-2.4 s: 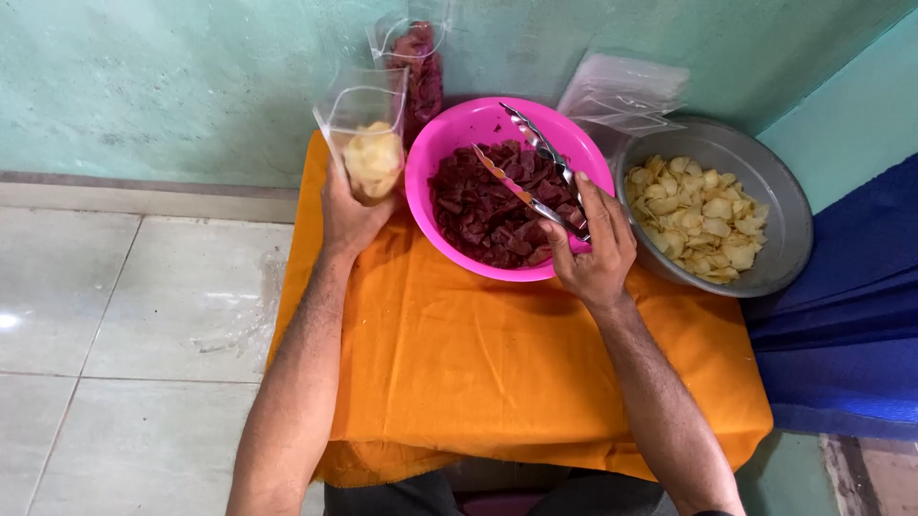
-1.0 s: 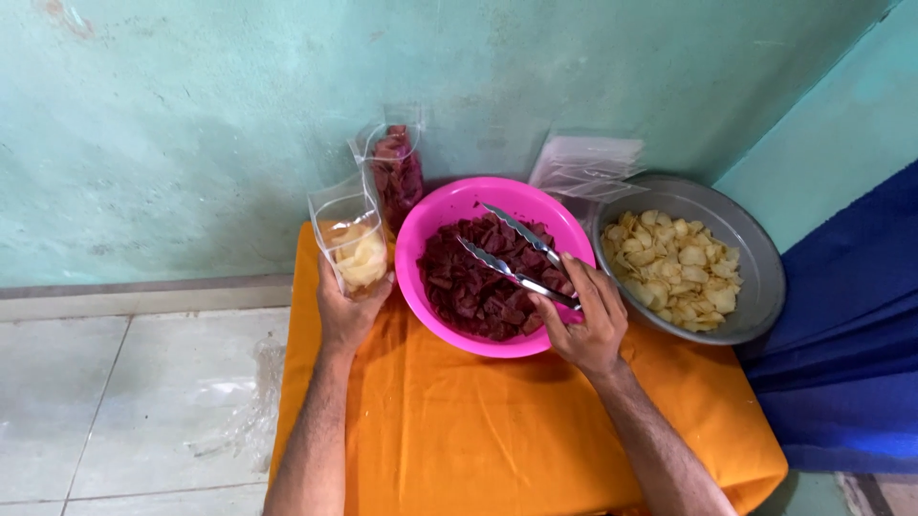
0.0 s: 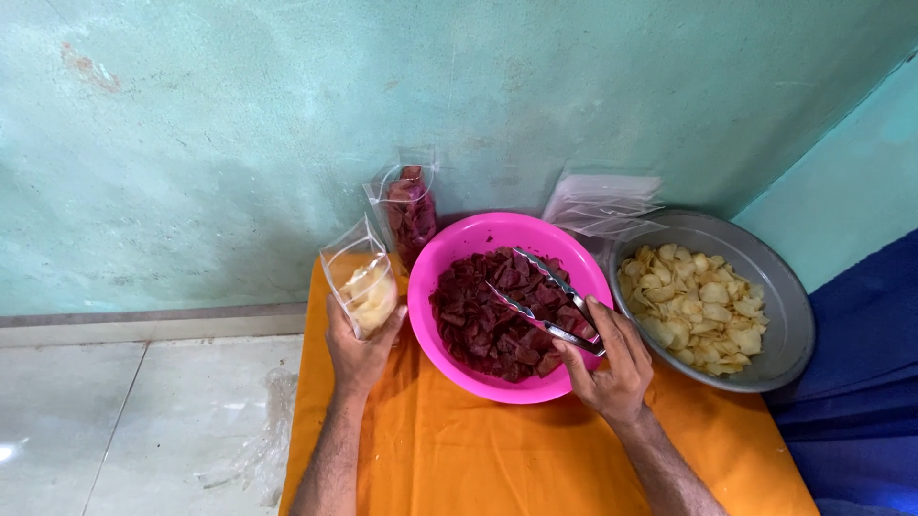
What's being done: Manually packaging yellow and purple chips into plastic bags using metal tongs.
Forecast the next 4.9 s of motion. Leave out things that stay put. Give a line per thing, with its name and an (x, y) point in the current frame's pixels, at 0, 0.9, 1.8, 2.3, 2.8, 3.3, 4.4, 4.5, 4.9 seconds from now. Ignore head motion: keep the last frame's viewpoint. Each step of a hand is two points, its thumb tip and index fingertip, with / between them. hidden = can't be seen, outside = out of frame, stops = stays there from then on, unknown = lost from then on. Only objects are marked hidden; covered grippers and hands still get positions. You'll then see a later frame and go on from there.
clear plastic bag of yellow chips: (361, 281) (350, 277) (349, 274) (345, 271) (344, 263) (353, 269) (385, 282) stops
metal tongs: (552, 305) (580, 305) (739, 318) (699, 306) (738, 302) (699, 304) (491, 312) (478, 309) (454, 303)
left hand: (402, 306)/(361, 297) (394, 300)/(341, 285) (401, 301)/(321, 281) (400, 298)/(316, 274) (393, 293)/(322, 274) (399, 308)/(340, 273) (371, 299)/(330, 276) stops
right hand: (558, 339)/(586, 301) (577, 337)/(614, 291) (748, 359)/(768, 311) (717, 329)/(716, 304) (753, 329)/(779, 303) (712, 328)/(716, 303) (523, 341)/(522, 307) (509, 336)/(507, 303) (468, 335)/(473, 290)

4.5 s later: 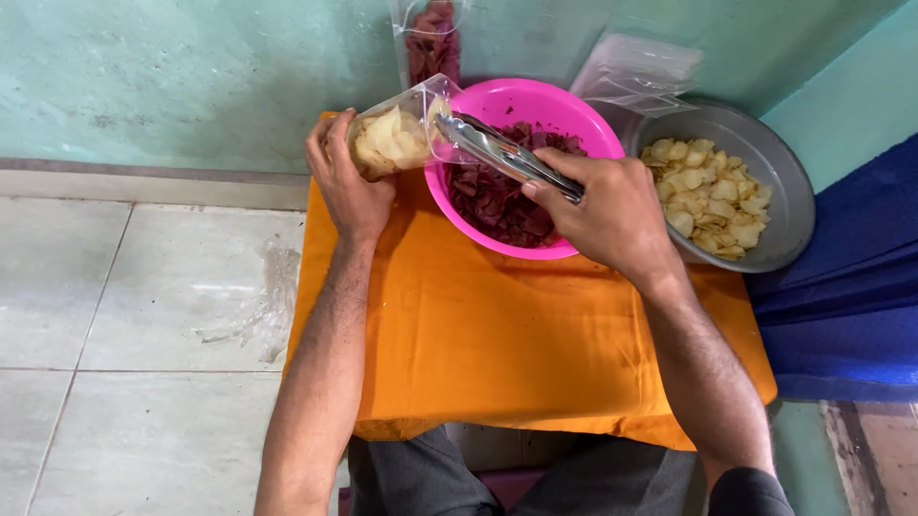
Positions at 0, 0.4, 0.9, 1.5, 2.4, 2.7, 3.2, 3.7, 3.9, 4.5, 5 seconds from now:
clear plastic bag of yellow chips: (403, 132) (403, 129) (405, 135) (375, 113) (398, 107) (413, 109) (424, 120) (428, 126) (432, 127) (432, 126) (349, 93)
metal tongs: (508, 156) (484, 147) (495, 155) (649, 104) (720, 206) (730, 198) (712, 177) (577, 154) (555, 146) (529, 138) (606, 125)
yellow chip: hidden hidden hidden hidden hidden hidden (638, 118) (497, 122) (482, 112) (464, 148) hidden
left hand: (389, 155)/(352, 113) (386, 160)/(353, 114) (385, 158)/(353, 114) (414, 165)/(358, 116) (411, 154)/(372, 122) (389, 166)/(376, 119) (389, 149)/(378, 111) (406, 139)/(380, 117) (399, 135)/(388, 114) (406, 136)/(387, 114) (406, 153)/(350, 121)
right hand: (537, 186)/(538, 154) (496, 180)/(505, 137) (522, 192)/(530, 148) (634, 163)/(664, 127) (735, 229)/(743, 203) (743, 226)/(757, 196) (719, 216)/(731, 188) (600, 189)/(604, 159) (566, 180)/(566, 172) (539, 180)/(549, 150) (592, 173)/(644, 125)

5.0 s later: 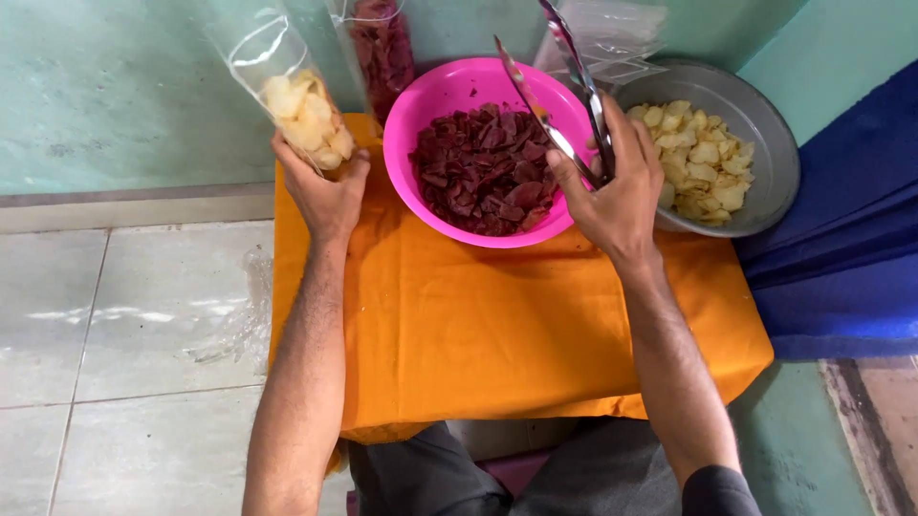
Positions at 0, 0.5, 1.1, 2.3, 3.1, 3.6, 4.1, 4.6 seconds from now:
clear plastic bag of yellow chips: (291, 95) (303, 106) (311, 113) (326, 126) (339, 107) (307, 112) (356, 111) (367, 116)
metal tongs: (562, 100) (570, 131) (574, 123) (572, 124) (572, 123) (572, 122) (570, 126) (719, 125)
left hand: (362, 151)/(298, 124) (364, 158)/(304, 127) (364, 163)/(299, 126) (352, 169)/(290, 118) (373, 160)/(312, 129) (374, 156)/(284, 118) (378, 163)/(337, 135) (365, 136)/(317, 110)
right hand: (553, 152)/(602, 95) (564, 164)/(607, 129) (573, 164)/(614, 120) (572, 166)/(613, 122) (572, 166)/(613, 123) (569, 165)/(610, 122) (569, 167)/(610, 123) (708, 158)/(753, 123)

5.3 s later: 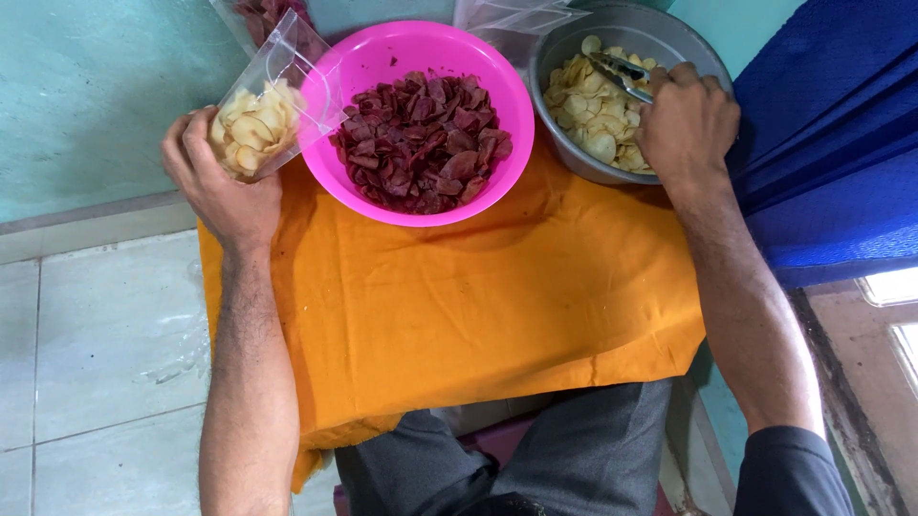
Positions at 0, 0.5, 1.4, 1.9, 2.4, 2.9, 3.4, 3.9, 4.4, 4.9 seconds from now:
clear plastic bag of yellow chips: (273, 109) (275, 108) (275, 107) (276, 107) (284, 116) (289, 119) (285, 113) (273, 101) (199, 92) (173, 91)
metal tongs: (631, 77) (635, 102) (633, 84) (620, 81) (420, 121) (368, 116) (363, 102) (389, 59) (470, 90) (637, 35)
yellow chip: hidden hidden hidden (541, 37) (328, 99) (282, 92) (282, 91) hidden hidden hidden
left hand: (256, 142)/(212, 113) (258, 144)/(211, 111) (266, 146)/(208, 112) (268, 130)/(200, 110) (270, 131)/(204, 113) (282, 127)/(212, 111) (288, 131)/(209, 110) (252, 138)/(198, 109) (274, 143)/(193, 128) (253, 145)/(166, 119)
right hand: (642, 113)/(659, 86) (640, 117)/(650, 110) (648, 116)/(664, 89) (630, 121)/(647, 77) (455, 158)/(451, 118) (400, 142)/(397, 148) (393, 133)/(392, 104) (439, 119)/(434, 92) (480, 135)/(513, 75) (622, 75)/(681, 17)

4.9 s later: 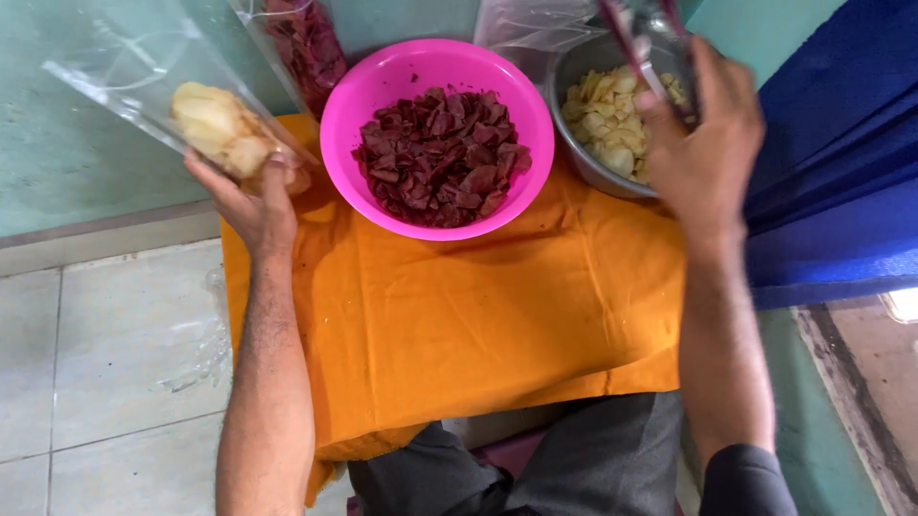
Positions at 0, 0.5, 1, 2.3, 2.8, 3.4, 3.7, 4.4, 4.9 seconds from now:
clear plastic bag of yellow chips: (198, 109) (222, 114) (238, 112) (256, 111) (261, 113) (299, 115) (297, 115) (323, 139) (319, 131)
metal tongs: (653, 54) (630, 100) (639, 93) (643, 94) (615, 106) (640, 103) (639, 99) (426, 128) (382, 118)
yellow chip: hidden hidden hidden hidden hidden (589, 80) (567, 61) (340, 127) hidden
left hand: (272, 160)/(190, 136) (303, 156)/(216, 135) (306, 155)/(229, 134) (299, 148)/(218, 125) (307, 147)/(226, 130) (304, 142)/(233, 116) (295, 145)/(237, 125) (285, 146)/(241, 115) (289, 148)/(245, 115)
right hand: (637, 92)/(696, 37) (640, 126)/(667, 102) (645, 123)/(669, 107) (659, 129)/(673, 113) (626, 135)/(656, 112) (649, 128)/(662, 101) (660, 126)/(665, 97) (456, 155)/(446, 103) (422, 136)/(410, 99)

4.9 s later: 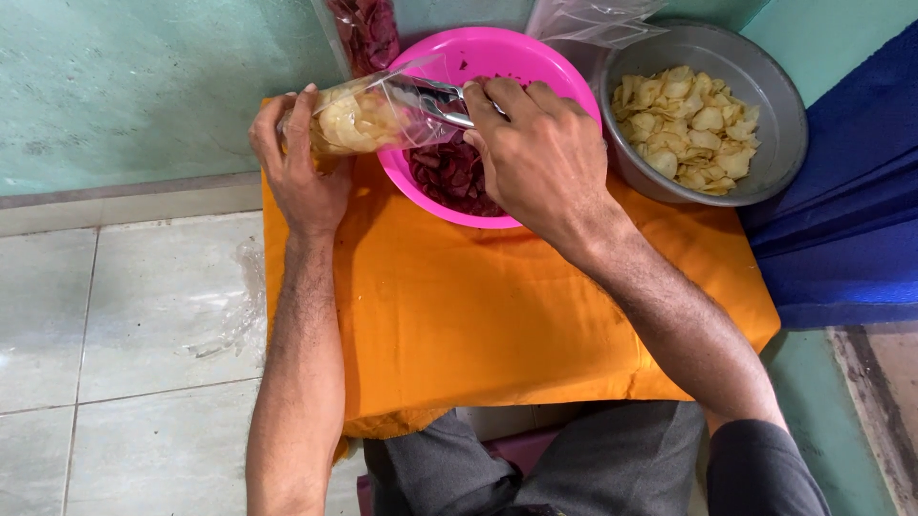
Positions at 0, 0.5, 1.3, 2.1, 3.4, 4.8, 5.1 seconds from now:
clear plastic bag of yellow chips: (376, 112) (349, 91) (306, 97) (280, 100) (267, 104) (317, 115) (318, 106)
metal tongs: (445, 102) (504, 74) (558, 108) (560, 111) (567, 108) (666, 113) (686, 106)
left hand: (343, 127)/(309, 90) (345, 133)/(286, 92) (362, 145)/(285, 97) (365, 129)/(266, 110) (337, 139)/(252, 108) (376, 191)/(343, 127) (362, 150)/(295, 105)
right hand: (481, 124)/(475, 85) (528, 124)/(551, 56) (567, 153)/(606, 108) (568, 155)/(605, 113) (573, 154)/(612, 108) (674, 144)/(695, 134) (694, 131)/(700, 116)

